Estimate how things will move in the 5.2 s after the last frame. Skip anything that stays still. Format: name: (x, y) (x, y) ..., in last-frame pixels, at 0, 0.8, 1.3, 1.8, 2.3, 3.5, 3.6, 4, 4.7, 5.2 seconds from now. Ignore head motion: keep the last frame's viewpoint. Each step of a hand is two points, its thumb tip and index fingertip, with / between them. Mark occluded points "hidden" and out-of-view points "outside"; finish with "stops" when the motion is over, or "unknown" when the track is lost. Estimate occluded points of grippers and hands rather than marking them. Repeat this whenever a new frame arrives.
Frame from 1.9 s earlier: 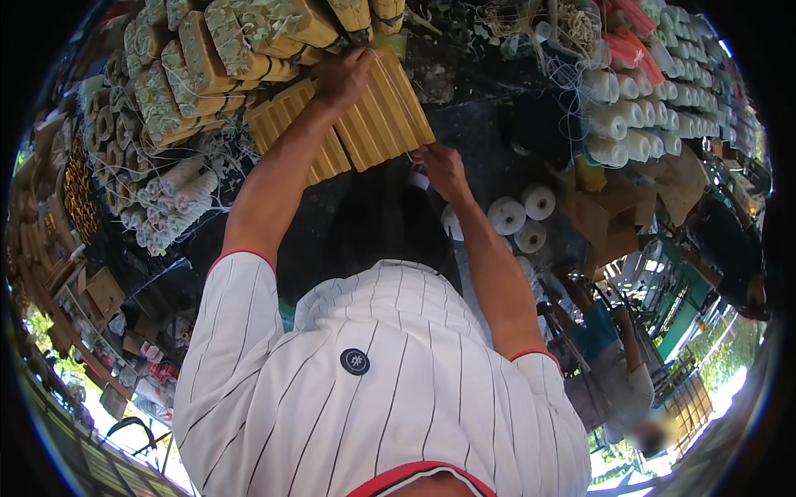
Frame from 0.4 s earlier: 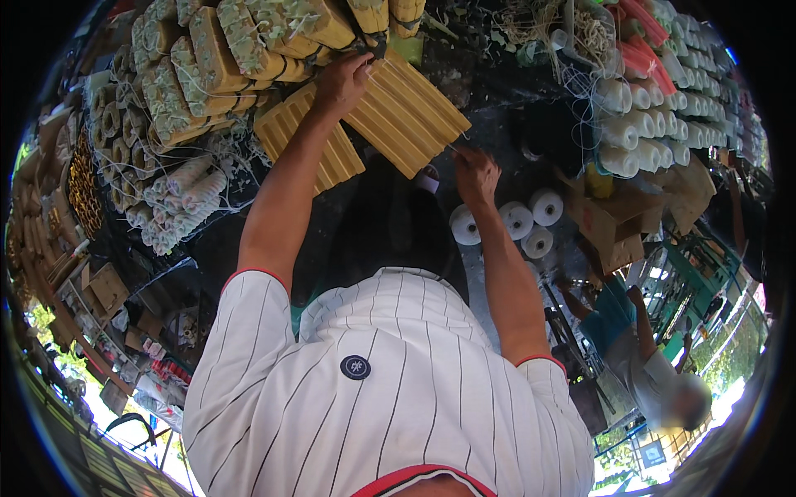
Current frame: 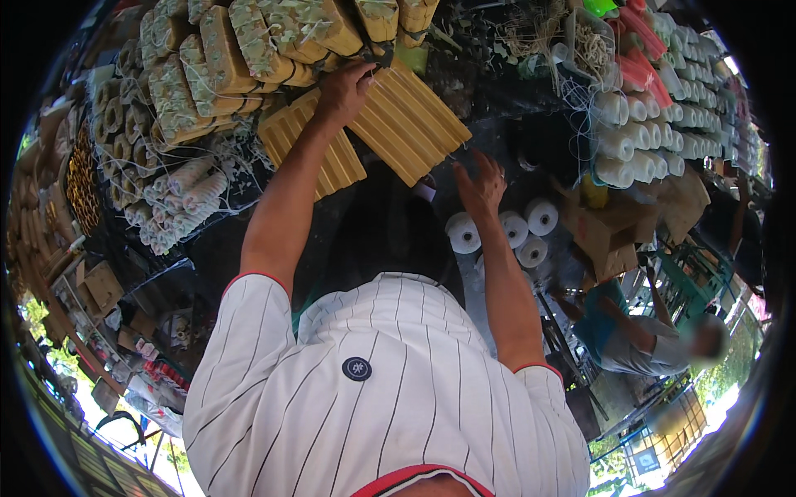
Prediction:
white wick string: hidden (216, 72) (209, 83) (185, 58) (272, 244) (429, 205) (428, 204) (406, 138) (345, 90) (331, 99)
left hand: (372, 77)/(374, 64) (258, 98)/(240, 111) (238, 116)/(227, 114) (203, 77)/(198, 78) (232, 249)/(231, 250) (402, 211)/(416, 210) (400, 202)/(414, 199) (381, 130)/(401, 123) (340, 44)/(360, 33) (317, 34)/(332, 22)
right hand: (458, 167)/(475, 151) (409, 146)/(414, 135) (431, 151)/(436, 142) (407, 141)/(411, 131) (314, 250)/(321, 245) (458, 212)/(452, 223) (453, 214)/(445, 226) (426, 179)/(406, 194) (360, 188)/(350, 208) (365, 193)/(361, 213)

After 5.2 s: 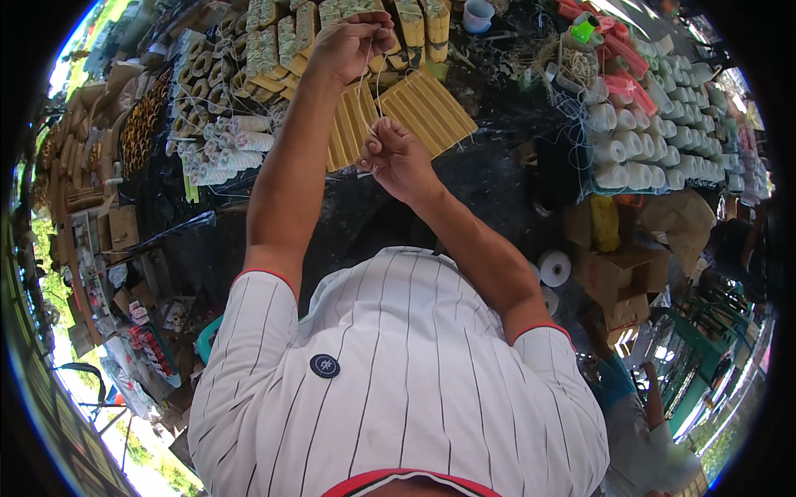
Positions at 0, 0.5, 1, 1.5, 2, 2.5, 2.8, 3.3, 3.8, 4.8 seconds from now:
white wick string: (376, 56) (410, 111) (430, 118) (413, 129) (415, 130) (417, 131) (417, 132) (414, 129) stops
left hand: (375, 23)/(385, 18) (373, 81)/(383, 76) (395, 76)/(404, 73) (381, 95)/(389, 95) (383, 92)/(395, 87) (386, 95)/(392, 94) (388, 94)/(395, 93) (389, 98)/(393, 96) (388, 98)/(393, 96) (403, 89)/(411, 81)
right hand: (385, 120)/(379, 133) (439, 150)/(436, 158) (455, 162)/(452, 167) (444, 166)/(439, 172) (450, 165)/(450, 170) (453, 164)/(452, 170) (453, 164)/(454, 167) (441, 177)/(449, 170) (445, 180)/(453, 174) (463, 170)/(471, 166)

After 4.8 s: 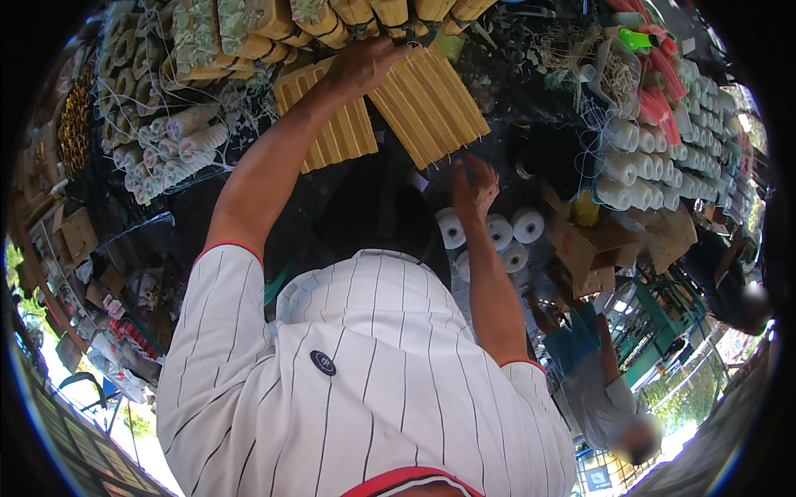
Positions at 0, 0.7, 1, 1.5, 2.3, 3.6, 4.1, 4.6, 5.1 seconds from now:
yellow grooved mold half: (428, 106) (428, 106) (428, 106) (428, 106) (428, 106) (428, 106) (426, 109) (424, 131) (395, 155)
yellow grooved mold half: (330, 119) (330, 119) (330, 119) (326, 115) (317, 194) (434, 106) (429, 104) (437, 146) (409, 170)
left hand: (393, 60)/(404, 50) (402, 57)/(418, 44) (404, 57)/(423, 46) (364, 80)/(362, 56) (300, 225)/(321, 218) (431, 139)/(415, 138) (433, 128)/(422, 130) (411, 166)/(394, 132) (392, 166)/(377, 132)
right hand: (459, 164)/(468, 157) (476, 154)/(488, 145) (477, 143)/(480, 137) (488, 153)/(502, 141) (334, 160)/(301, 171) (448, 89)/(473, 81) (438, 88)/(462, 82) (445, 132)/(455, 112) (412, 148)/(426, 128)

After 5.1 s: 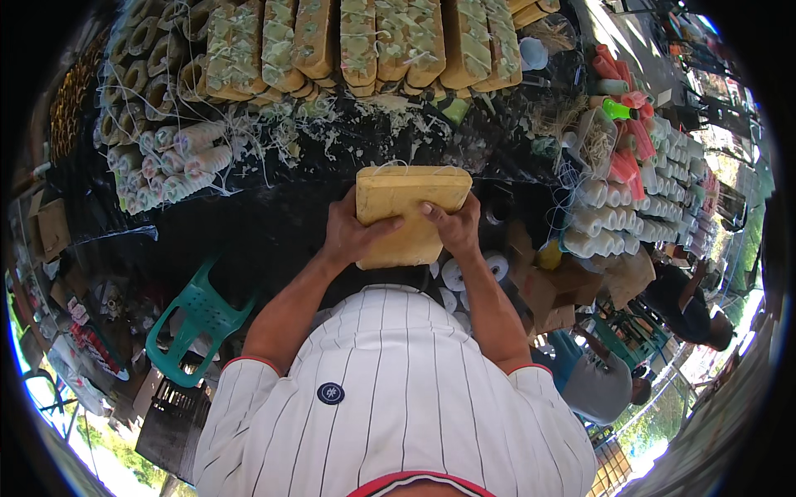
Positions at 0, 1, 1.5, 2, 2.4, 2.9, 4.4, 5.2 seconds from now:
yellow grooved mold half: (408, 211) (374, 169) (353, 201) (315, 201) (310, 199) (320, 185) (332, 183) (390, 156)
yellow grooved mold half: (408, 221) (371, 184) (351, 210) (322, 206) (319, 204) (326, 190) (334, 190) (375, 167)
left hand: (400, 219)/(386, 185) (351, 215)/(330, 190) (331, 237)/(311, 218) (302, 227)/(281, 209) (296, 234)/(279, 211) (302, 221)/(285, 196) (309, 220)/(294, 196) (362, 178)/(363, 149)
right hand: (419, 204)/(428, 185) (466, 135)/(473, 129) (527, 104)/(526, 99) (485, 104)/(479, 111) (442, 136)/(439, 141) (440, 128)/(440, 132) (405, 154)/(423, 131) (435, 155)/(435, 148)

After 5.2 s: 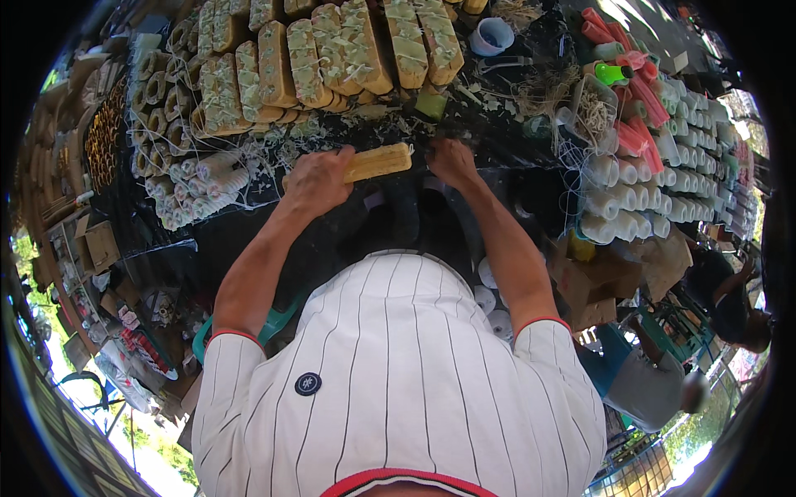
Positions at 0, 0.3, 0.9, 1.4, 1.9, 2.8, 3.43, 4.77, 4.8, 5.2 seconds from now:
yellow grooved mold half: (356, 163) (363, 160) (371, 167) (378, 163) (359, 166) (306, 241) (322, 197) (351, 157) (353, 154) (366, 155)
yellow grooved mold half: (358, 173) (365, 169) (374, 177) (380, 172) (364, 175) (306, 228) (327, 207) (356, 169) (358, 165) (369, 165)
black rubber band: (425, 155) (426, 153) (434, 161) (389, 162) (378, 158) (261, 212) hidden hidden hidden hidden
left hand: (349, 184)/(345, 159) (358, 182)/(355, 157) (365, 185)/(363, 167) (369, 175)/(369, 161) (345, 190)/(345, 166) (288, 255)/(285, 229) (312, 221)/(304, 204) (342, 180)/(336, 153) (342, 178)/(337, 153) (356, 179)/(350, 149)
right hand: (429, 153)/(430, 146) (429, 157)/(430, 151) (426, 161)/(434, 167) (413, 133)/(425, 131) (411, 205)/(426, 184) (348, 144)/(356, 135) (402, 150)/(416, 135) (403, 153)/(403, 131) (403, 153)/(402, 131) (421, 139)/(421, 128)

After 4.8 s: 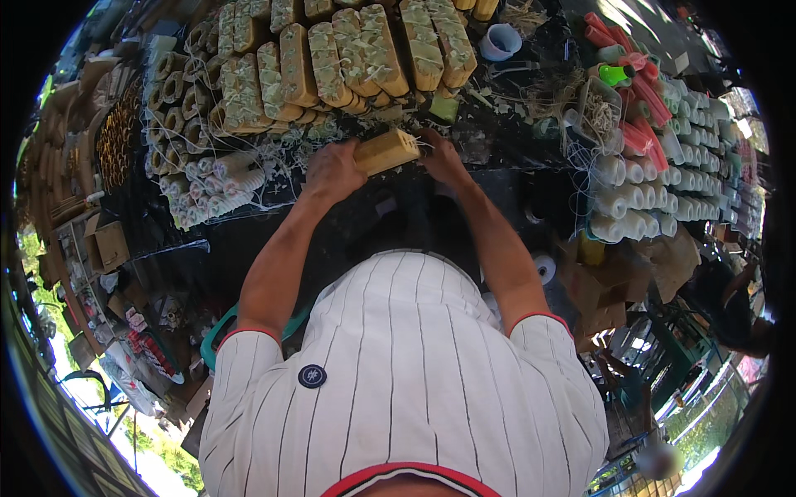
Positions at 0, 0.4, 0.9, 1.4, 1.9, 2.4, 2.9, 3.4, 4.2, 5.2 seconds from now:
yellow grooved mold half: (372, 150) (384, 152) (394, 152) (403, 153) (407, 152) (412, 152) (416, 152) (395, 164) (437, 143) (561, 17)
yellow grooved mold half: (377, 162) (387, 162) (397, 163) (404, 163) (408, 162) (413, 162) (418, 161) (399, 175) (445, 156) (561, 10)
black rubber band: hidden hidden hidden (333, 180) (345, 180) (351, 177) (351, 178) (337, 185) hidden outside
black rubber band: hidden hidden (441, 142) (451, 179) (414, 157) (422, 156) (428, 155) (406, 168) (393, 173) (562, 35)
round clear tub of wooden sticks: (524, 16) (524, 16) (524, 16) (524, 16) (524, 16) (524, 16) (524, 16) (518, 14) (534, 92) (542, 85)
left hand: (361, 173)/(356, 149) (374, 175)/(369, 146) (383, 175)/(380, 149) (391, 174)/(387, 154) (402, 170)/(400, 156) (405, 171)/(405, 155) (403, 170)/(401, 153) (386, 185)/(387, 159) (412, 183)/(399, 148) (496, 66)/(520, 43)
right hand: (419, 152)/(418, 131) (436, 139)/(437, 128) (439, 138)/(443, 135) (462, 170)/(465, 177) (410, 163)/(418, 160) (419, 166)/(406, 149) (510, 153)/(527, 126) (505, 6)/outside (518, 92)/(534, 60) (589, 25)/(578, 20)

